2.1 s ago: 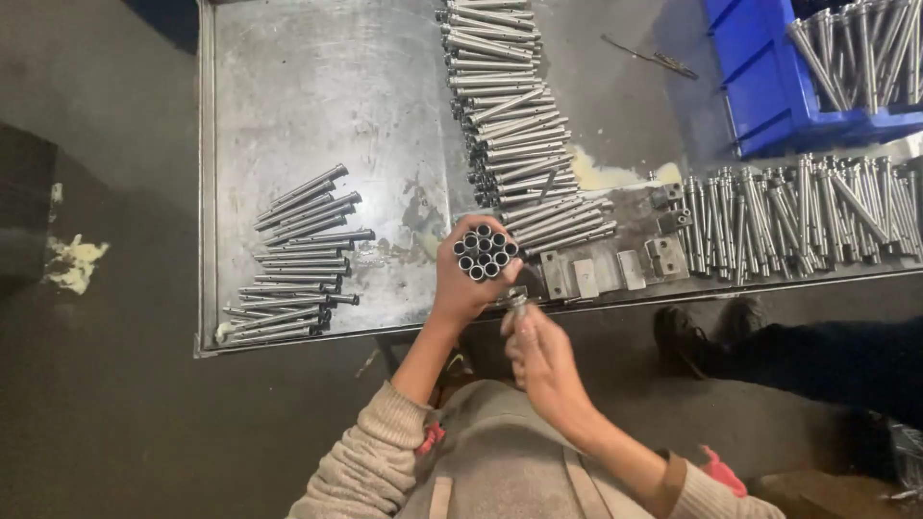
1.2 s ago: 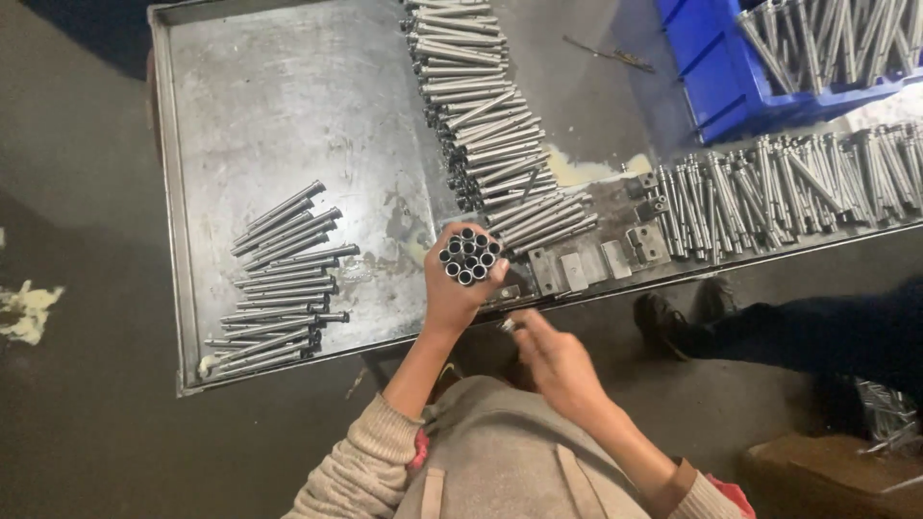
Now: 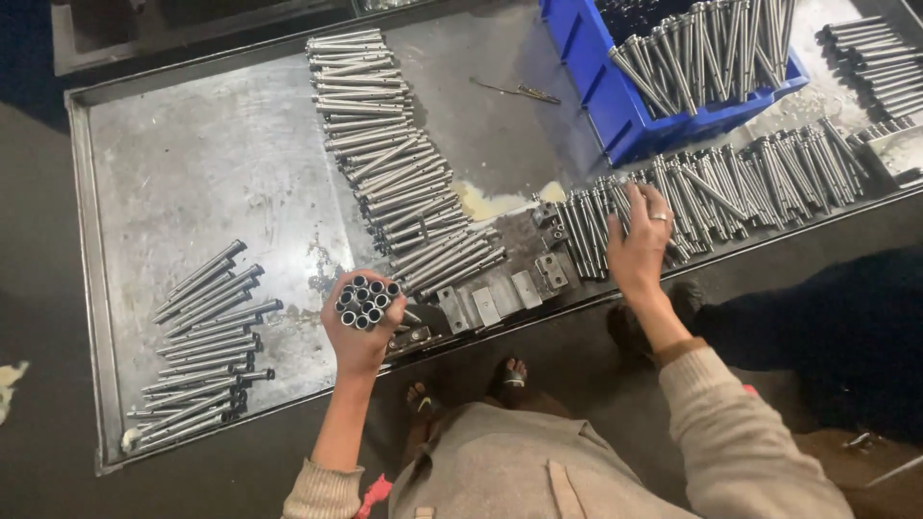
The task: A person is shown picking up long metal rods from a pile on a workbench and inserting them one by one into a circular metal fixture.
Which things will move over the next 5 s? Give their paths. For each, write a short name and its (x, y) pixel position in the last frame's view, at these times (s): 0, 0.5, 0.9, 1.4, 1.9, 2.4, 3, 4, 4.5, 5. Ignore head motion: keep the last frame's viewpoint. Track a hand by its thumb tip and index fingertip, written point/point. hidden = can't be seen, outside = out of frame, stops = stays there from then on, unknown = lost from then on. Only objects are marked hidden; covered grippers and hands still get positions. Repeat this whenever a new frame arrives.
steel rod with collar: hidden (444, 294) (416, 387) (421, 367) (493, 309) (625, 207) hidden hidden hidden hidden
steel rod with collar: hidden hidden hidden hidden hidden hidden (428, 319) (495, 296) (562, 289) hidden
left hand: (402, 294)/(379, 280) (393, 302)/(366, 280) (386, 304)/(367, 285) (386, 306)/(366, 289) (389, 292)/(371, 285) (391, 292)/(372, 284) (390, 309)/(377, 291) (388, 301)/(372, 293) (389, 286)/(376, 279) (407, 308)/(384, 285)
right hand: (611, 217)/(625, 184) (437, 294)/(432, 304) (408, 347)/(394, 376) (416, 360)/(420, 383) (470, 319)/(465, 314) (597, 207)/(620, 171) (434, 327)/(413, 351) (483, 303)/(479, 293) (532, 294)/(530, 293) (410, 324)/(401, 307)

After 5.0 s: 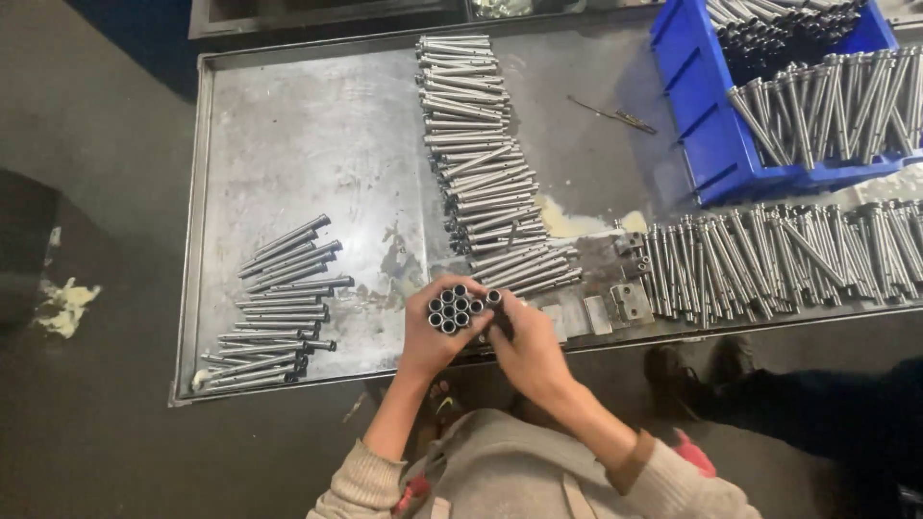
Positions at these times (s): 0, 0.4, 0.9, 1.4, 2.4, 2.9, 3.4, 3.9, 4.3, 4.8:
bundle of steel rods: (454, 308) (431, 298) (437, 303) (436, 303) (444, 309) (443, 302) (435, 303) (436, 307) (439, 307) (440, 299)
steel rod with collar: (499, 311) (475, 368) (479, 378) (495, 385) (744, 258) hidden hidden hidden hidden hidden
steel rod with collar: hidden hidden hidden hidden hidden (503, 330) (474, 375) (480, 394) (571, 340) (754, 259)
left hand: (497, 313)/(480, 287) (464, 293)/(455, 293) (476, 303)/(463, 295) (471, 294)/(461, 292) (491, 300)/(475, 295) (487, 304)/(474, 296) (477, 305)/(464, 301) (475, 299)/(463, 300) (478, 289)/(470, 295) (478, 283)/(469, 287)
right hand: (488, 329)/(483, 311) (472, 354)/(462, 384) (477, 357)/(463, 381) (491, 384)/(490, 387) (701, 249)/(757, 214) (496, 343)/(484, 368) (478, 367)/(459, 390) (484, 401)/(476, 413) (547, 342)/(550, 341) (710, 246)/(761, 216)

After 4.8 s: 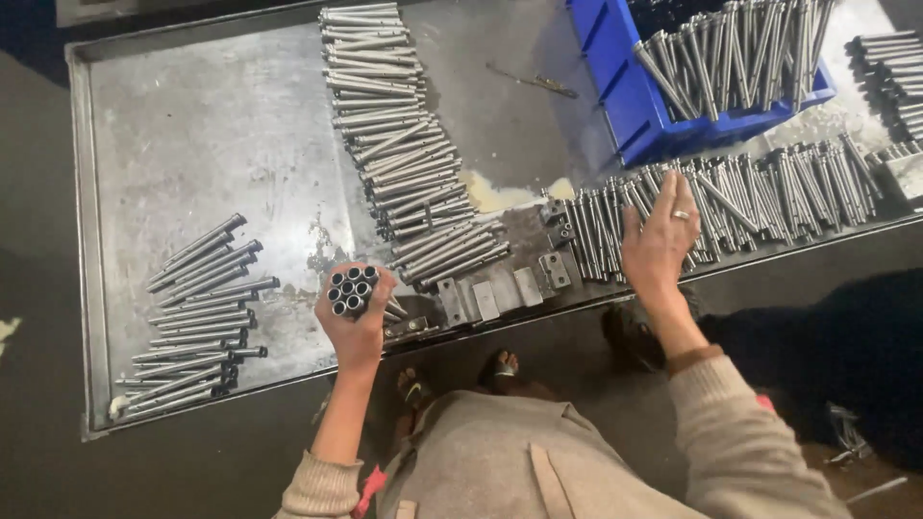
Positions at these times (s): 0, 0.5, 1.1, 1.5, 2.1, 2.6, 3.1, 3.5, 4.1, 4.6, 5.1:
steel rod with collar: hidden (459, 294) (411, 377) (431, 373) (416, 367) (493, 292) (677, 205) hidden hidden hidden hidden
steel rod with collar: hidden hidden hidden hidden hidden hidden hidden (437, 281) (409, 371) (426, 356) (483, 328)
left hand: (390, 270)/(383, 275) (394, 284)/(376, 285) (401, 281)/(384, 280) (397, 280)/(379, 283) (387, 272)/(377, 284) (389, 268)/(378, 276) (389, 276)/(392, 278) (380, 279)/(384, 277) (368, 281)/(376, 277) (370, 274)/(372, 273) (379, 274)/(381, 272)
right hand: (627, 207)/(668, 173) (445, 287)/(438, 304) (407, 341)/(394, 371) (423, 337)/(413, 367) (415, 364)/(429, 387) (468, 296)/(472, 295) (638, 198)/(678, 163) (426, 283)/(424, 291) (405, 349)/(403, 380) (425, 348)/(422, 380) (485, 342)/(474, 326)

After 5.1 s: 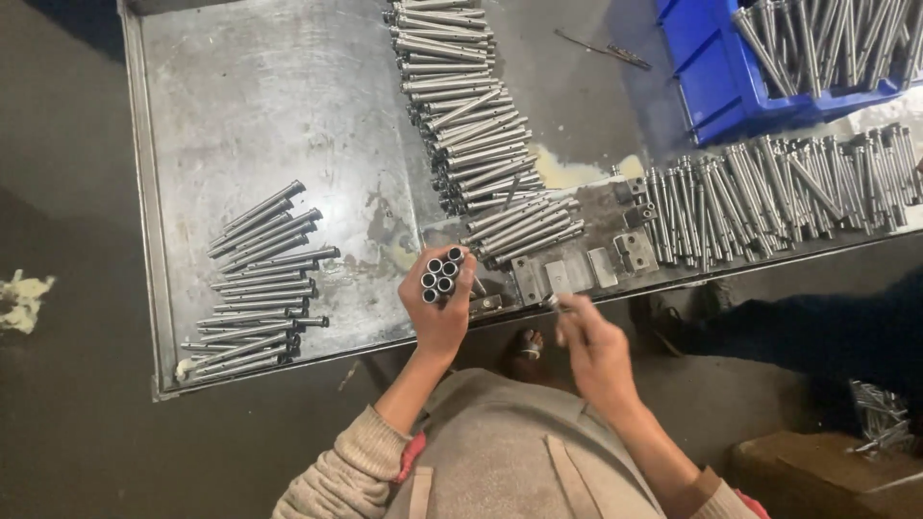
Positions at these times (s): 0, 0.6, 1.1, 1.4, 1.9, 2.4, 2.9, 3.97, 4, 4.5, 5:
bundle of steel rods: (441, 274) (442, 274) (460, 290) (439, 278) (441, 271) (435, 269) (434, 271) (442, 280) (443, 278) (432, 277) (435, 278)
steel rod with collar: (564, 310) (651, 290) hidden hidden hidden hidden hidden hidden hidden hidden hidden
steel rod with collar: hidden hidden (500, 277) (501, 326) (482, 341) (481, 349) (487, 349) (469, 117) (469, 117) hidden hidden
steel rod with collar: hidden hidden hidden hidden hidden hidden hidden hidden hidden (512, 289) (481, 339)
left hand: (469, 253)/(469, 250) (478, 256)/(475, 250) (504, 274)/(491, 262) (472, 260)/(480, 261) (475, 253)/(480, 256) (466, 250)/(471, 245) (469, 251)/(471, 245) (471, 255)/(473, 235) (472, 256)/(473, 234) (464, 257)/(467, 234) (466, 259)/(475, 248)
right hand: (566, 324)/(555, 307) (615, 295)/(614, 292) (497, 294)/(490, 269) (501, 324)/(486, 353) (481, 330)/(472, 357) (482, 334)/(481, 363) (483, 327)/(482, 355) (488, 121)/(467, 109) (498, 117)/(477, 102) (516, 287)/(492, 316) (480, 335)/(472, 361)

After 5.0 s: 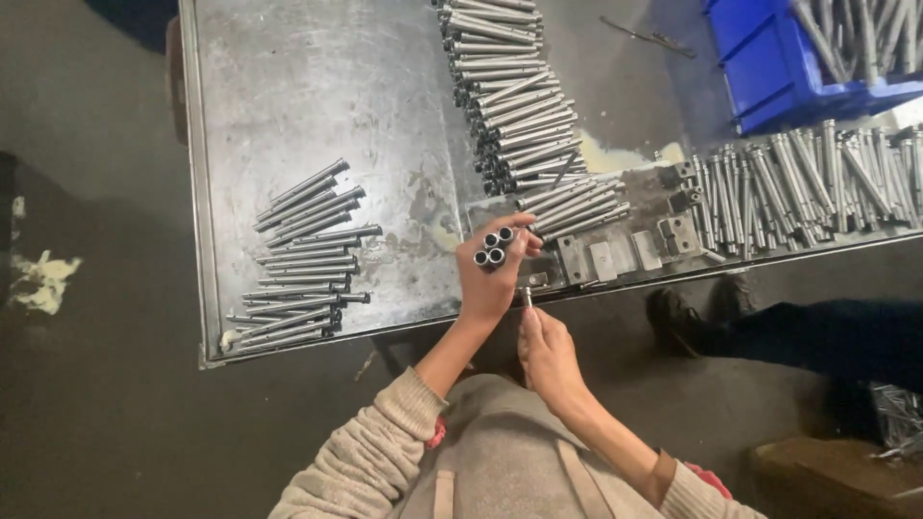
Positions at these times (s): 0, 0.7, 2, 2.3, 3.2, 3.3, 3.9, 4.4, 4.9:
bundle of steel rods: (493, 248) (496, 251) (492, 246) (488, 247) (482, 242) (482, 241) (492, 229) (510, 249) (481, 250)
steel rod with collar: (529, 314) (625, 269) hidden hidden hidden hidden hidden hidden hidden
steel rod with collar: hidden hidden (541, 304) (527, 318) (527, 352) (528, 338) (625, 276) hidden hidden
left hand: (526, 229)/(534, 219) (526, 225)/(534, 211) (519, 230)/(527, 207) (514, 225)/(526, 204) (506, 227)/(520, 209) (506, 227)/(520, 209) (510, 214)/(516, 202) (534, 235)/(536, 204) (504, 231)/(530, 217)
right hand: (528, 310)/(520, 335) (610, 274)/(606, 258) (545, 306)/(533, 335) (528, 305)/(519, 330) (534, 349)/(541, 386) (533, 339)/(535, 364) (600, 283)/(607, 282) (741, 175)/(749, 154) (530, 311)/(527, 343)

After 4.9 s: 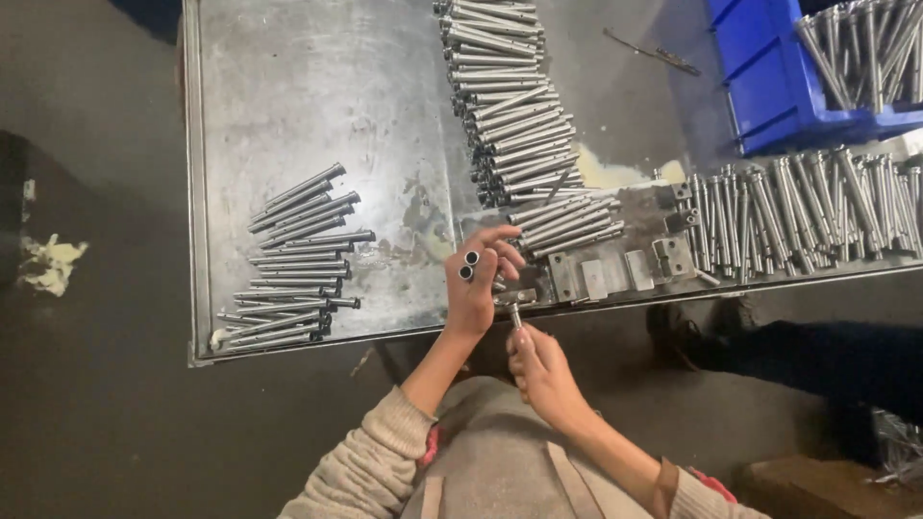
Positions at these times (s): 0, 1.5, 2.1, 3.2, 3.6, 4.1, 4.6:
bundle of steel rods: (469, 267) (488, 253) hidden (484, 276) (490, 274) (488, 273) (484, 268)
steel rod with collar: (518, 329) (548, 91) hidden hidden hidden hidden hidden
steel rod with collar: hidden hidden (510, 268) (615, 294) (610, 271) (610, 278) (797, 206)
left hand: (491, 250)/(520, 234) (490, 260)/(521, 223) (501, 276)/(544, 243) (474, 257)/(519, 268) stops
right hand: (518, 326)/(515, 358) (536, 95)/(529, 84) (514, 278)/(516, 287) (604, 297)/(593, 283) (586, 278)/(583, 276) (582, 285)/(588, 285) (764, 195)/(791, 166)

